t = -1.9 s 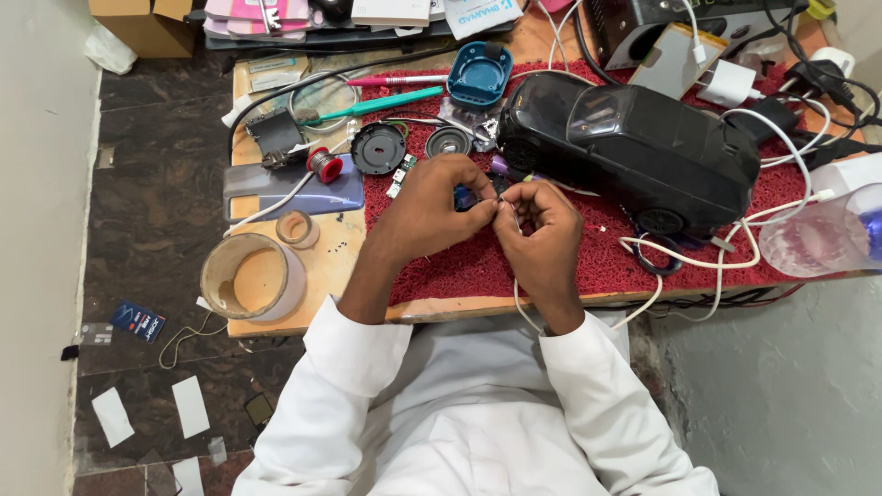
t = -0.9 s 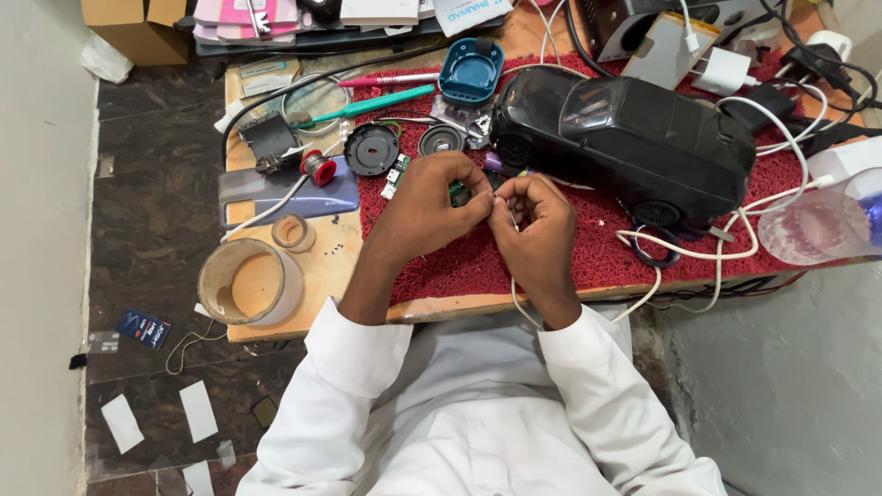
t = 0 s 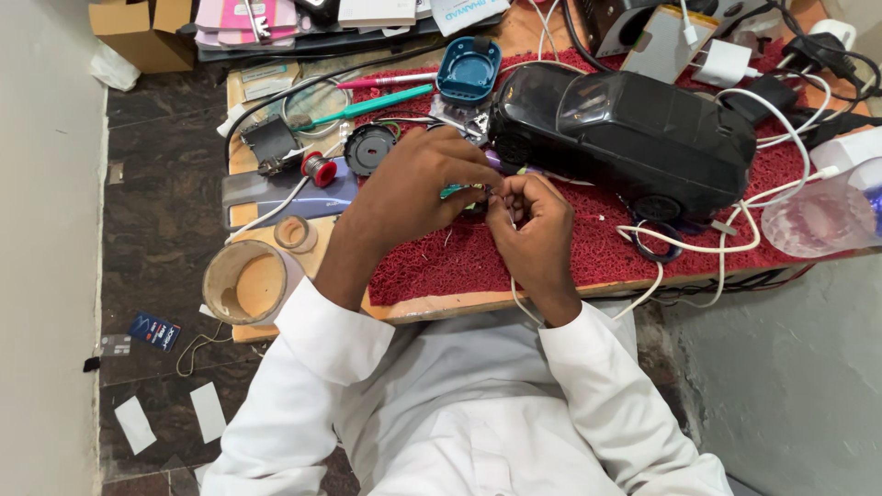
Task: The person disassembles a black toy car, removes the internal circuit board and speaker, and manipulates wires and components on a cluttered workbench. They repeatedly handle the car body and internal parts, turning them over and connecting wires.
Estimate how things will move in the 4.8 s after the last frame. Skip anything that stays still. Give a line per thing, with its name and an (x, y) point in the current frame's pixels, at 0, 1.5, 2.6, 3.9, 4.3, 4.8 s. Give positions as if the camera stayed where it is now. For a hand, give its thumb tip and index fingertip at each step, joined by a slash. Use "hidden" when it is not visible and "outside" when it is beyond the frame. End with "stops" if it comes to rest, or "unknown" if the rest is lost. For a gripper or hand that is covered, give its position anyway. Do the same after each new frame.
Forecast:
black toy car: (622, 138) (622, 138) (622, 138) (599, 130) (608, 117) (624, 109)
white cable with stripped end: (518, 300) (516, 298) (517, 299) (545, 343) stops
left hand: (482, 203)/(495, 185) (483, 204)/(483, 187) (467, 207)/(480, 190) (427, 249)/(419, 243) (414, 250)/(409, 248) (425, 245)/(421, 239)
right hand: (491, 197)/(495, 196) (489, 197)/(493, 196) (489, 195)/(491, 192) (617, 186)/(649, 41) (617, 190)/(625, 39) (623, 172)/(640, 8)

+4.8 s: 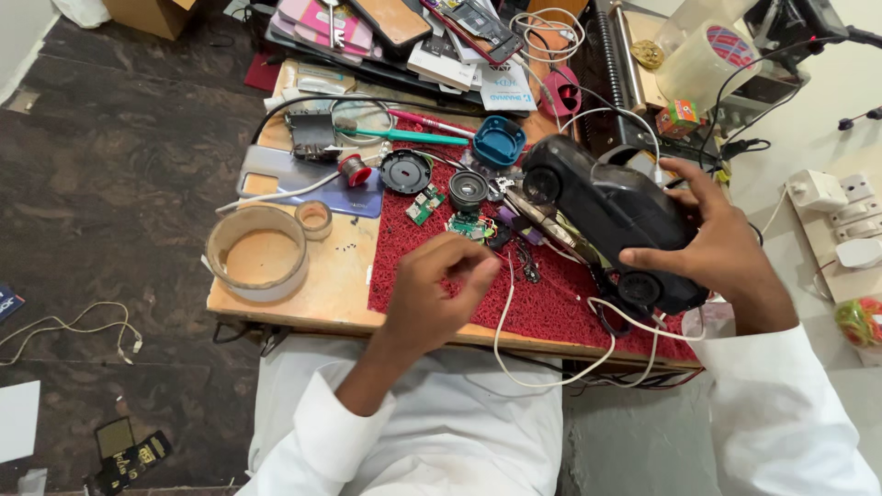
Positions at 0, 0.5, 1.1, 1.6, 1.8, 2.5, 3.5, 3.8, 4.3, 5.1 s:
black toy car: (616, 223) (633, 237) (590, 276) (611, 277) (612, 278) (610, 274) (606, 279) (608, 280) (605, 281) (675, 299)
left hand: (492, 266)/(487, 262) (628, 279)/(598, 221) (567, 280)/(548, 212) (610, 295)/(593, 243) (612, 301)/(592, 252) (612, 309)/(592, 255) (606, 303)/(592, 256) (605, 300)/(592, 255) (605, 297)/(593, 255) (622, 306)/(602, 227)
right hand: (627, 262)/(660, 163) (659, 299)/(683, 187) (699, 334)/(657, 253) (675, 326)/(637, 267) (676, 323)/(635, 266) (674, 331)/(631, 269) (670, 331)/(627, 273) (671, 329)/(625, 274) (670, 324)/(621, 276) (651, 283)/(625, 281)

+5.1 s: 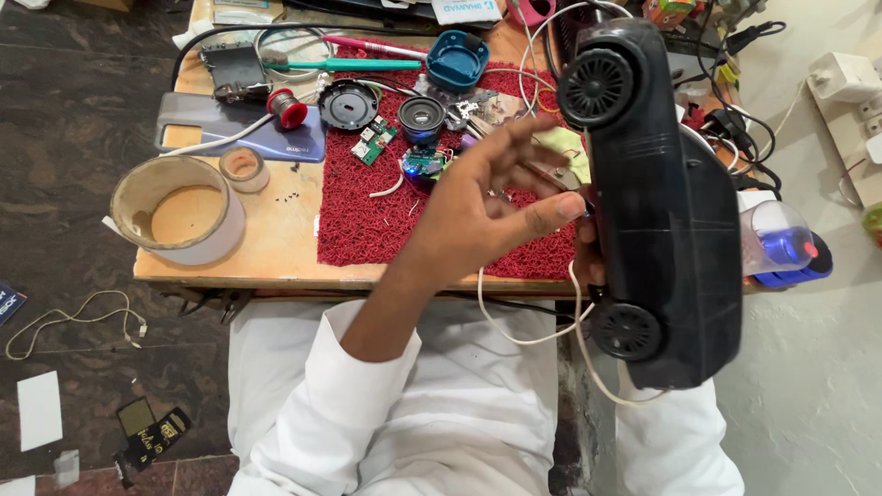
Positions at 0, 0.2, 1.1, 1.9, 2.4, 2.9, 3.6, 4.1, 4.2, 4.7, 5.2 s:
black toy car: (655, 207) (644, 239) (629, 214) (706, 181) (717, 186) (691, 251) (744, 259) (765, 260) (756, 253) (691, 315) (681, 330)
left hand: (575, 213)/(556, 124) (570, 255)/(588, 55) (541, 236)/(530, 133) (591, 236)/(546, 160) (605, 242)/(589, 195) (644, 305)/(588, 223) (598, 293)/(578, 207) (584, 274)/(572, 168) (584, 276)/(574, 166) (579, 313)/(649, 140) (643, 336)/(711, 201)
right hand: (623, 189)/(598, 193) (623, 189)/(580, 187) (702, 229)/(693, 193) (657, 237)/(695, 176) (678, 234)/(709, 166) (684, 287)/(708, 230) (630, 289)/(697, 230) (597, 313)/(623, 272) (601, 305)/(636, 261) (747, 265)/(707, 213) (758, 258)/(723, 206)

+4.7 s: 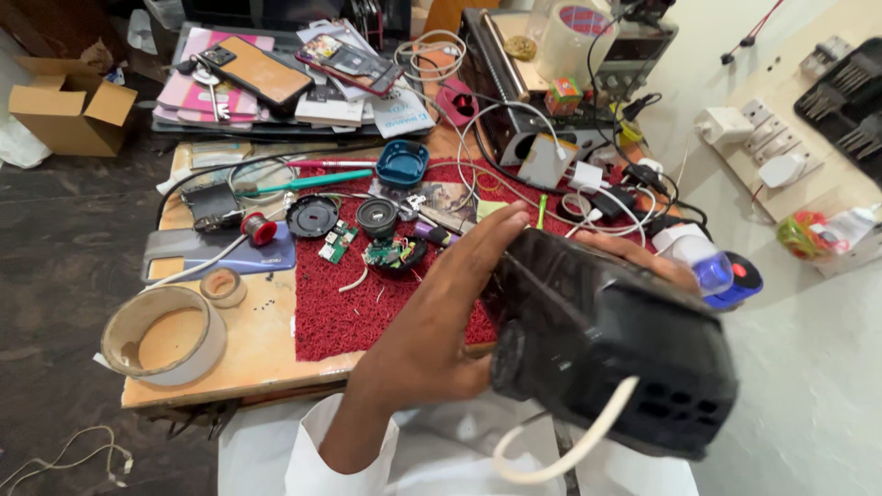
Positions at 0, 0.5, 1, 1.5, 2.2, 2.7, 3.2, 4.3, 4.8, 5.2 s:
black toy car: (606, 344) (592, 358) (564, 370) (563, 297) (486, 331) (496, 330) (500, 334) (552, 288) (543, 288) (548, 296)
left hand: (512, 357)/(518, 215) (552, 367)/(556, 255) (512, 415)/(520, 343) unknown
right hand: (650, 294)/(613, 256) (650, 288)/(616, 250) (598, 384)/(621, 334) (552, 360)/(559, 319) (483, 394)/(503, 386) (481, 394)/(499, 375) (490, 376)/(531, 349) (557, 344)/(645, 229) (592, 345)/(585, 249) (595, 328)/(577, 260)

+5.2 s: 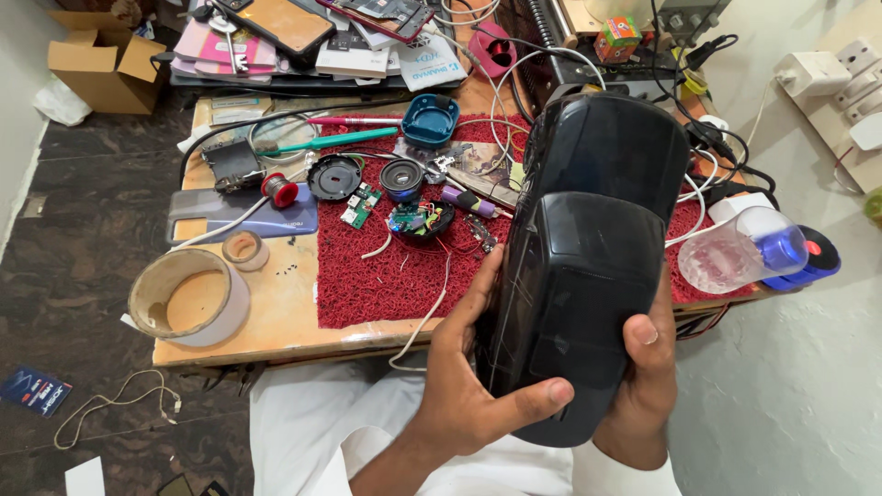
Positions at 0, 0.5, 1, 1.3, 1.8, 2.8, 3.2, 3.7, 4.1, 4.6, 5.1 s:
black toy car: (582, 269) (583, 269) (575, 278) (581, 273) (583, 274) (565, 313) (562, 306) (524, 285) (472, 297) (569, 272) (513, 267)
left hand: (564, 389)/(510, 246) (583, 390)/(504, 249) (556, 339)/(509, 249) (535, 330)/(515, 249) (546, 353)/(525, 254) (509, 315)/(526, 267) (500, 303)/(526, 265) (457, 292)/(492, 251) (371, 280)/(486, 252) (460, 305)/(456, 222) (469, 299)/(409, 200)
right hand: (636, 308)/(619, 226) (656, 305)/(608, 244) (674, 303)/(611, 221) (652, 316)/(640, 219) (633, 342)/(649, 228) (551, 310)/(590, 204) (506, 363)/(562, 253) (499, 414)/(486, 366) (604, 446)/(630, 297) (671, 313)/(581, 259) (628, 286)/(536, 264)

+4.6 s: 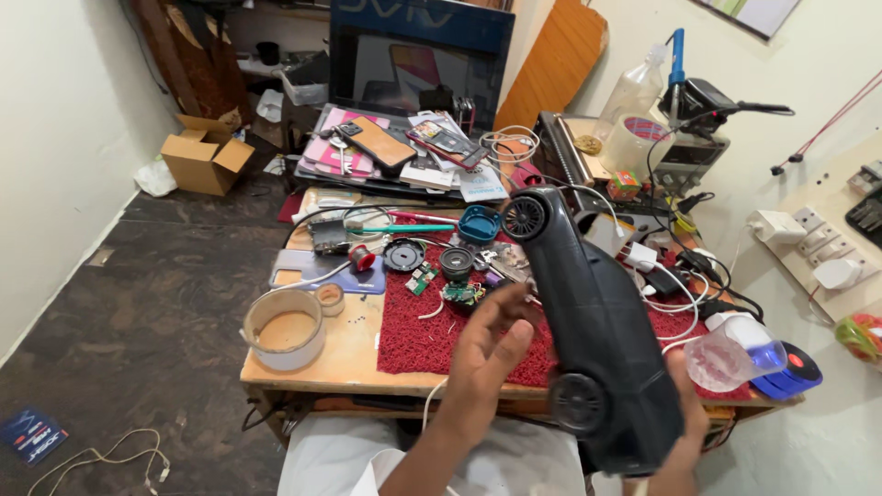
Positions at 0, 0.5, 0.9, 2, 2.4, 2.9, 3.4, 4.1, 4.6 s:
black toy car: (595, 331) (556, 320) (561, 323) (542, 336) (528, 335) (552, 332) (547, 331) (542, 337) (552, 339)
left hand: (531, 326)/(521, 281) (534, 326)/(486, 265) (537, 334)/(501, 265) (537, 338)/(532, 309) (487, 329)/(511, 305) (524, 321)/(526, 294) (516, 338)/(524, 300) (493, 349)/(526, 317) (529, 364)/(505, 306)
right hand: (670, 359)/(602, 326) (638, 346)/(567, 328) (651, 374)/(602, 320) (583, 395)/(609, 325) (645, 397)/(606, 331) (629, 400)/(600, 337) (606, 412)/(604, 339) (574, 431)/(610, 354) (535, 435)/(594, 371)

